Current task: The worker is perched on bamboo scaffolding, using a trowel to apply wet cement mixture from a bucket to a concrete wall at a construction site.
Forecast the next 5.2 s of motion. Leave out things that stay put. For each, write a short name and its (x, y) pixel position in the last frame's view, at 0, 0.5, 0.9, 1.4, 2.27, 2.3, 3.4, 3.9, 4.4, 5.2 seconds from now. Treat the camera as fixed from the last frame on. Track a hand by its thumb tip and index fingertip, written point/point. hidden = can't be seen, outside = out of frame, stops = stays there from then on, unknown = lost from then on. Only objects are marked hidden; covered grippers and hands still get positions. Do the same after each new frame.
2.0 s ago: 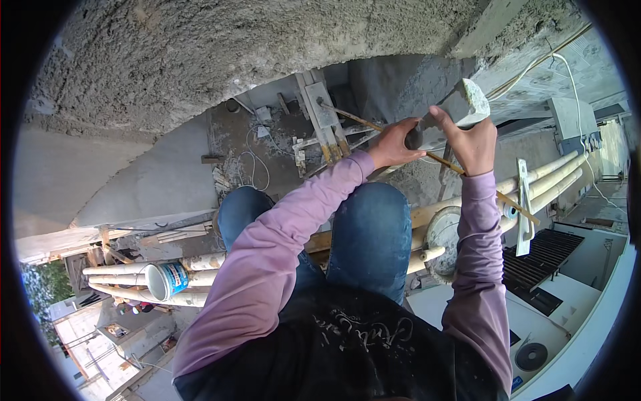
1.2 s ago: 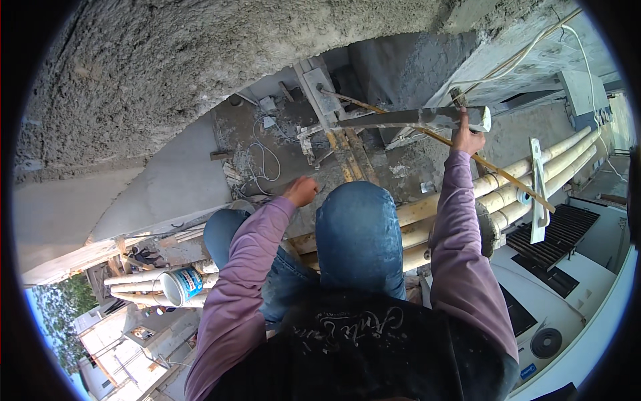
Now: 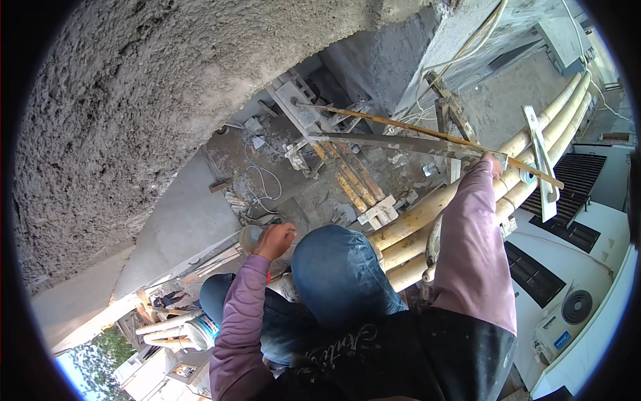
long metal straightedge: (401, 144) (415, 137) stops
gray mortar bucket: (437, 246) (437, 246) (437, 246) (437, 246) (437, 246) (437, 246) (437, 246) (437, 246) (437, 246) (460, 242)
wooden-handled trowel: hidden (415, 286) (415, 286) (415, 286) (415, 286) (415, 286) (415, 286) (456, 274) (493, 265) (505, 287)
left hand: (294, 232)/(294, 227) (232, 215)/(234, 214) (195, 307)/(197, 305) (206, 327)/(206, 326) (212, 337)/(213, 337) (210, 336)/(211, 335) (177, 293)/(174, 291) (367, 230)/(382, 199) (448, 208)/(448, 187) (439, 201)/(438, 202)
right hand: (486, 149)/(493, 165) (452, 87)/(454, 92) (319, 166)/(313, 164) (207, 278)/(207, 278) (217, 332)/(219, 330) (213, 331)/(214, 329) (508, 207)/(513, 206) (458, 257)/(470, 255) (503, 290)/(505, 279) (499, 297)/(503, 297)

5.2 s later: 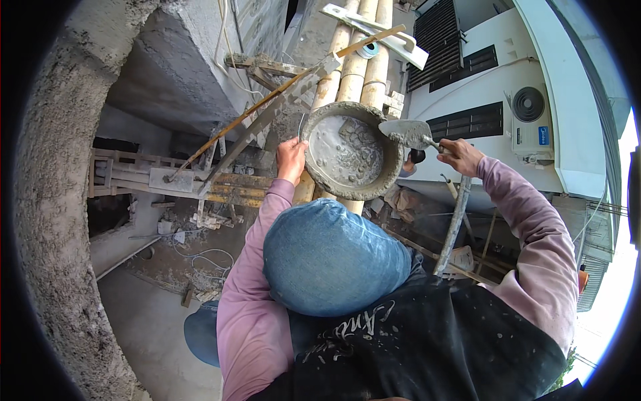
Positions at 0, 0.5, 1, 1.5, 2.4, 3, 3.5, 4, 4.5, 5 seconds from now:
gray mortar bucket: (352, 150) (351, 151) (364, 149) (365, 151) (367, 147) (370, 150) (375, 148) (370, 153) (363, 151) (370, 151)
wooden-handled trowel: (419, 137) (422, 146) (392, 113) (378, 138) (370, 179) (378, 128) (385, 136) (391, 186) (401, 161) (397, 127)
left hand: (307, 140)/(309, 141) (311, 147)/(314, 149) (325, 148)/(319, 132) (327, 151)/(317, 133) (333, 156)/(320, 138) (334, 142)/(329, 134) (346, 145)/(340, 131) (341, 147)/(334, 132) (325, 147)/(320, 135) (334, 145)/(326, 131)
right hand: (438, 156)/(444, 153) (436, 174)/(439, 172) (416, 133)/(416, 129) (410, 154)/(408, 143) (375, 165)/(370, 178) (400, 145)/(404, 140) (401, 153)/(401, 146) (400, 177)/(405, 177) (422, 160)/(423, 172) (417, 149)/(417, 142)

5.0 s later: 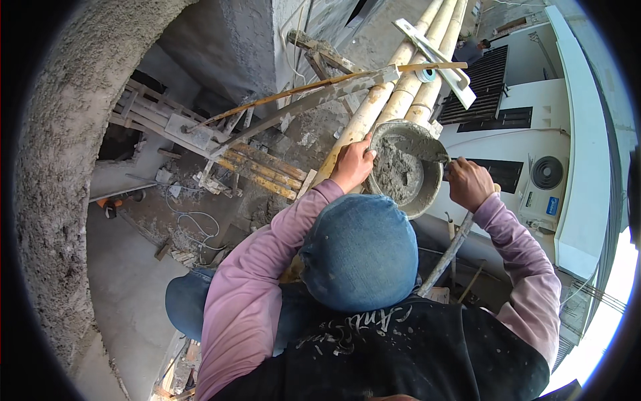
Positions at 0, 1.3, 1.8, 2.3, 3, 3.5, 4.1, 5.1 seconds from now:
wooden-handled trowel: (435, 153) (403, 192) (412, 181) (426, 181) (408, 211) (432, 162) (419, 180) (428, 168)
left hand: (374, 151)/(370, 135) (379, 157)/(376, 137) (380, 159)/(377, 139) (379, 161)/(374, 141) (382, 166)/(377, 146) (366, 152)/(362, 136) (381, 160)/(376, 143) (375, 161)/(373, 145)
right hand: (446, 180)/(447, 173) (426, 192)/(416, 204) (419, 202)/(421, 195) (444, 201)/(445, 194) (415, 206)/(418, 213) (441, 191)/(445, 190) (417, 200)/(420, 200) (447, 195)/(448, 189)

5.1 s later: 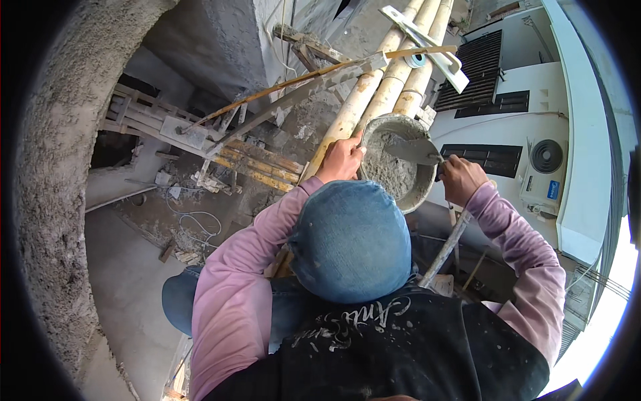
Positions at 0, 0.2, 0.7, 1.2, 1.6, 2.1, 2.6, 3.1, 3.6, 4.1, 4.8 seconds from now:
gray mortar bucket: (397, 162) (404, 166) (377, 150) (381, 141) (381, 145) (367, 162) (369, 160) (271, 136) (218, 229) (245, 301) (260, 310)
wooden-handled trowel: (423, 154) (416, 191) (416, 177) (440, 161) (447, 156) (429, 136) (426, 118) (295, 56) (179, 171) (178, 296) (211, 312)
left hand: (367, 149)/(364, 133) (372, 153)/(370, 134) (338, 134)/(337, 128) (354, 115)/(347, 110) (363, 142)/(363, 138) (340, 157)/(334, 168) (334, 152)/(331, 163) (241, 165)/(247, 178) (223, 273)/(229, 273) (271, 338)/(272, 337) (276, 339)/(280, 333)
right hand: (443, 181)/(444, 175) (417, 192)/(423, 194) (435, 186)/(437, 191) (443, 173)/(448, 168) (449, 185)/(454, 183) (440, 150)/(435, 157) (433, 131)/(429, 140) (310, 63)/(312, 73) (177, 175)/(185, 175) (185, 296)/(192, 290) (219, 303)/(215, 293)

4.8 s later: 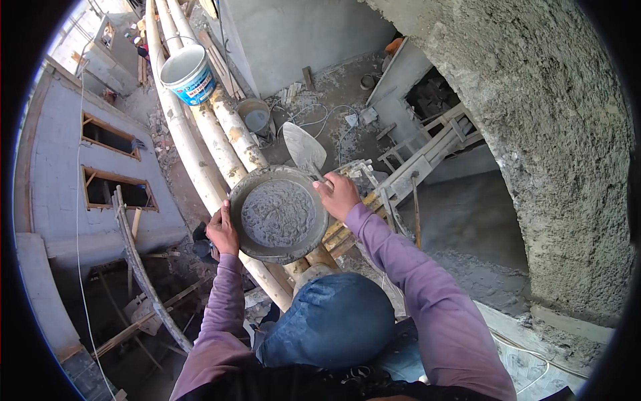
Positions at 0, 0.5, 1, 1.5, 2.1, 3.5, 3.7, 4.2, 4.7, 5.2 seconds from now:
gray mortar bucket: (278, 214) (292, 215) (297, 218) (300, 218) (290, 216) (289, 228) (298, 214) (294, 220) (300, 220) (289, 220)
wooden-handled trowel: (309, 158) (301, 208) (347, 197) (316, 228) (407, 134) (332, 236) (447, 187) (397, 219) (317, 235) (329, 226)
left hand: (226, 199)/(226, 201) (245, 206)/(244, 207) (257, 211)/(256, 211) (260, 211)/(259, 210) (242, 216)/(243, 214) (246, 215)/(246, 212) (250, 208)/(251, 205) (253, 213)/(252, 209) (264, 214)/(263, 214) (243, 217)/(245, 215)
right hand: (319, 182)/(327, 180) (324, 220)/(325, 211) (358, 224)/(364, 219) (341, 241)/(345, 234) (460, 152)/(457, 165) (384, 258)/(394, 243) (495, 214)/(486, 219) (429, 241)/(436, 235) (340, 249)/(346, 242) (401, 252)/(410, 237)

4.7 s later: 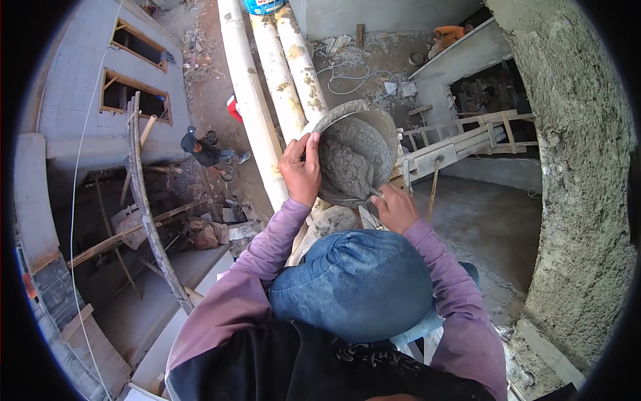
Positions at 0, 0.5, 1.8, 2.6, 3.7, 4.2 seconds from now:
gray mortar bucket: (351, 153) (336, 152) (360, 151) (340, 148) (324, 151) (335, 145)
wooden-handled trowel: (356, 177) (429, 150) (372, 160) (579, 256) (442, 138) (606, 202)
left hand: (315, 136)/(313, 137) (289, 135)/(289, 134) (311, 131)/(310, 129) (291, 130)/(289, 130) (269, 136)/(269, 135) (279, 130)/(279, 129)
right hand: (376, 197)/(383, 193) (488, 196)/(492, 188) (386, 187)/(394, 180) (572, 284)/(561, 287) (491, 185)/(501, 174) (595, 224)/(585, 225)

